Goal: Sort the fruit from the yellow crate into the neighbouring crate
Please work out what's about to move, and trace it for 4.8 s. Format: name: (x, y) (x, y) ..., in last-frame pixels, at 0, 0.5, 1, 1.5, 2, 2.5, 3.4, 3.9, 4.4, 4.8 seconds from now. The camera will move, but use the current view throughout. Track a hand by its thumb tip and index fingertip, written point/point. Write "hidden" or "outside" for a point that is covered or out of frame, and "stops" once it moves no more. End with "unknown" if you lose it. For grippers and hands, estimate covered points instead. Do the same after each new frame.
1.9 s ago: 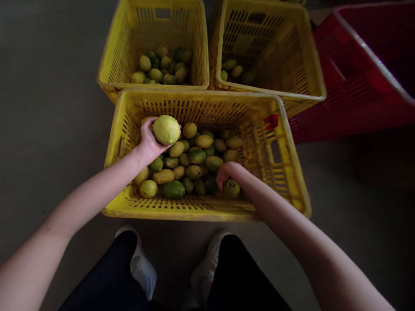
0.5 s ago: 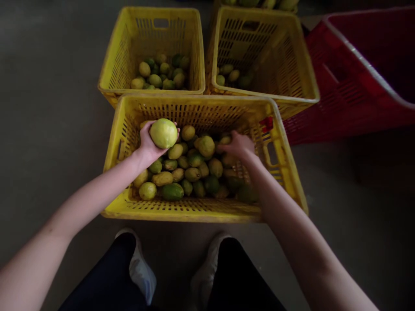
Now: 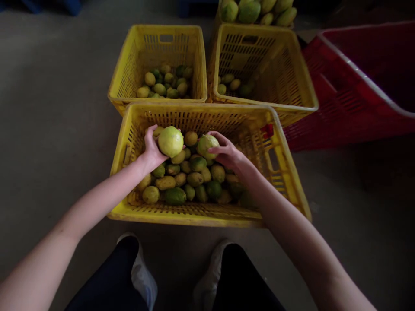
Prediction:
large yellow-green lemon: (171, 142) (176, 147) (175, 143) (176, 143) (175, 139) (174, 135) (181, 155) (178, 147) (175, 158) (194, 144)
small yellow-green lemon: (208, 146) (210, 152) (214, 150) (214, 148) (215, 148) (211, 141) (212, 149) (194, 140) (186, 135) (159, 130)
left hand: (158, 124)/(172, 123) (170, 128)/(182, 126) (169, 130)/(178, 132) (173, 127)/(174, 131) (171, 126)/(178, 128) (165, 124)/(179, 129) (181, 131)/(194, 136) (174, 135)/(184, 130) (174, 131)/(184, 134) (156, 116)/(164, 118)
right hand: (209, 152)/(208, 137) (204, 148)/(207, 139) (211, 137)/(212, 138) (212, 135)/(210, 139) (214, 134)/(209, 138) (210, 139)/(209, 135) (218, 128)/(202, 138) (182, 159)/(194, 127) (164, 177)/(170, 142) (184, 158)/(199, 133)

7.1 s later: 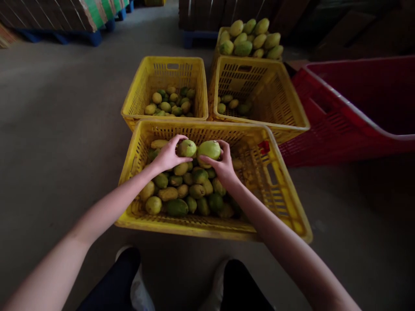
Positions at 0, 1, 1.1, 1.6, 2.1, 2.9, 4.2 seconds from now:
left hand: (193, 160)/(189, 140) (185, 141)/(185, 139) (184, 140)/(184, 140) (190, 143)/(191, 146) (190, 144)/(195, 146) (185, 142)/(198, 158) (196, 155)/(193, 144)
right hand: (200, 157)/(214, 144) (216, 149)/(216, 144) (216, 149)/(215, 145) (211, 148)/(207, 147) (218, 144)/(208, 149) (219, 144)/(204, 150) (211, 151)/(214, 145)

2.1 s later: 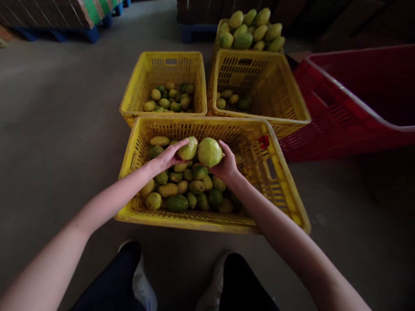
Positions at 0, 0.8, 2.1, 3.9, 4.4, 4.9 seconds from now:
large yellow-green lemon: (210, 152) (210, 149) (210, 150) hidden (250, 95) hidden
left hand: (188, 139)/(193, 142) (183, 138)/(197, 153) (194, 150)/(191, 139) (172, 177)/(170, 174) (171, 167)/(170, 167) (170, 164)/(169, 162)
right hand: (217, 139)/(207, 144) (218, 139)/(203, 145) (209, 146)/(212, 140) unknown

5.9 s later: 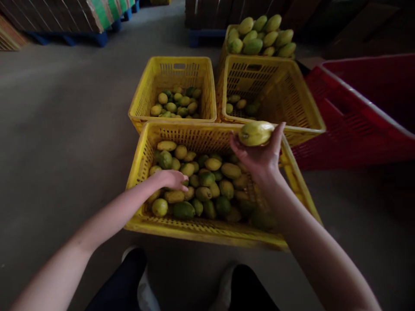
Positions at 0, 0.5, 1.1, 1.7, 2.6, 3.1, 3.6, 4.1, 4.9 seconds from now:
yellow lemon: (256, 133) (233, 161) (223, 158) (226, 153) (222, 163) (220, 167) (225, 172) (230, 169) hidden
green lemon: (184, 210) (187, 212) (199, 147) (199, 154) (201, 155) (192, 157) (183, 158) stops
left hand: (186, 192)/(188, 185) (184, 217)/(187, 209) (203, 147)/(204, 143) (205, 148)/(207, 149) (210, 165)/(211, 147) (192, 141)/(199, 149) (183, 145)/(191, 147) (180, 145)/(187, 147) (179, 147)/(186, 148)
right hand: (271, 123)/(255, 123) (238, 148)/(238, 153) (228, 150)/(222, 152) (236, 147)/(225, 150) (208, 168)/(215, 153) (223, 152)/(217, 155) (227, 159)/(222, 158) (234, 157)/(232, 158) unknown

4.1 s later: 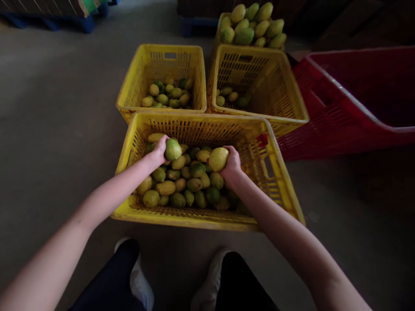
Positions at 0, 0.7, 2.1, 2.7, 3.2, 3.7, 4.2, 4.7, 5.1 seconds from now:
yellow lemon: (219, 159) hidden (199, 158) (202, 156) (203, 153) (202, 155) (203, 152) (203, 148) (213, 137)
green lemon: (172, 149) (172, 148) (182, 150) (184, 151) (183, 147) (182, 149) (181, 151) (176, 138) (174, 123)
left hand: (170, 137)/(178, 138) (169, 138)/(176, 139) (181, 139)/(187, 141) (181, 138)/(187, 141) (180, 124)/(190, 138) (179, 121)/(190, 143) (174, 131)/(182, 139) (171, 127)/(179, 128) (166, 105)/(177, 105)

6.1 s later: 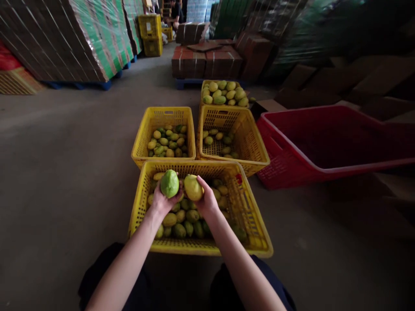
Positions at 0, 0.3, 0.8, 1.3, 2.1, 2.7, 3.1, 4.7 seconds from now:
yellow lemon: (193, 187) (193, 189) (198, 200) (185, 200) (156, 125) stops
green lemon: (170, 183) (169, 188) (167, 197) (149, 186) (180, 205) (235, 150) stops
left hand: (167, 177)/(173, 171) (165, 178)/(172, 174) (164, 183)/(170, 183) (142, 182)/(147, 177) (179, 198)/(183, 197) (216, 157)/(218, 157) (179, 207)/(181, 208) (184, 212)/(181, 213)
right hand: (194, 176)/(192, 177) (196, 175)/(188, 180) (192, 179)/(186, 186) (180, 189)/(174, 191) (196, 207)/(194, 209) (207, 202)/(208, 202) (219, 190)/(221, 191) (213, 179)/(215, 182)

